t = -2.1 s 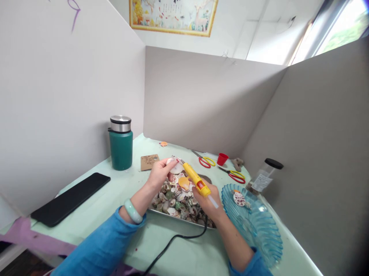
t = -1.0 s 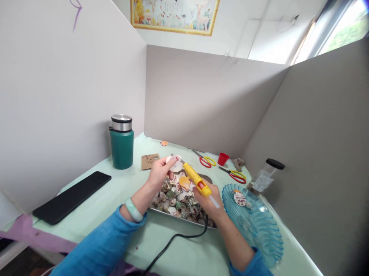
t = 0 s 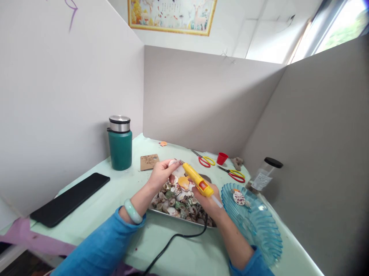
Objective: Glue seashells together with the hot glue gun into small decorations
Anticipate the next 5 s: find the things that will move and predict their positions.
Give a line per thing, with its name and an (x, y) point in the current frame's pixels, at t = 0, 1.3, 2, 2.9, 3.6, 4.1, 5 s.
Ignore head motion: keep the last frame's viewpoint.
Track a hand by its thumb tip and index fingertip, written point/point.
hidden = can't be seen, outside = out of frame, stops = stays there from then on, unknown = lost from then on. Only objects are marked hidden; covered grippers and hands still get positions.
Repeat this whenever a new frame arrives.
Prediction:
yellow hot glue gun: (199, 180) (205, 177) stops

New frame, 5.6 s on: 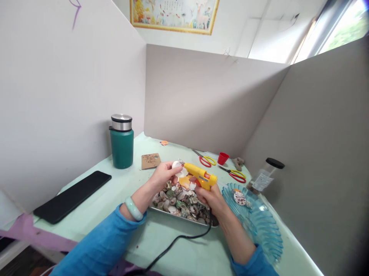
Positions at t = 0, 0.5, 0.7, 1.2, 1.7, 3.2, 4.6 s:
white seashell decoration: (180, 169) (180, 169) (180, 169) (179, 168) (179, 168) (174, 163) (178, 167)
left hand: (184, 168)/(182, 173) (184, 168)/(182, 173) (184, 168)/(182, 172) (182, 166)/(182, 171) (182, 167)/(182, 171) (176, 160)/(178, 167) (183, 165)/(182, 170)

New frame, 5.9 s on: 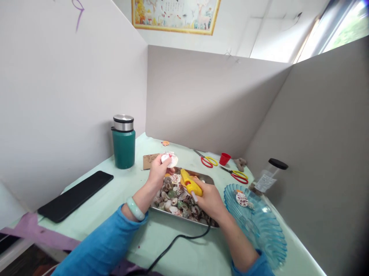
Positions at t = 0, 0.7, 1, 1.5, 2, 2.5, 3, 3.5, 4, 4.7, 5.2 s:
yellow hot glue gun: (191, 185) (192, 194) stops
white seashell decoration: (170, 159) (183, 170) (186, 173) (188, 175) (187, 175) (187, 178) (188, 179) (190, 177) (189, 178) (189, 179) (190, 177)
left hand: (173, 158)/(172, 158) (187, 169)/(186, 168) (190, 171)/(189, 171) (186, 167)/(188, 168) (187, 169)/(187, 165) (190, 176)/(189, 174) (190, 176)/(188, 176) (190, 174)/(189, 173) stops
right hand: (193, 191)/(189, 181) (196, 170)/(195, 172) (197, 173)/(194, 176) (198, 174)/(196, 178) (194, 177)/(195, 184) (195, 178)/(193, 180) (195, 178)/(192, 179) (196, 179)/(193, 175) (195, 179)/(193, 176) (194, 179)/(190, 176) (196, 178)/(192, 175)

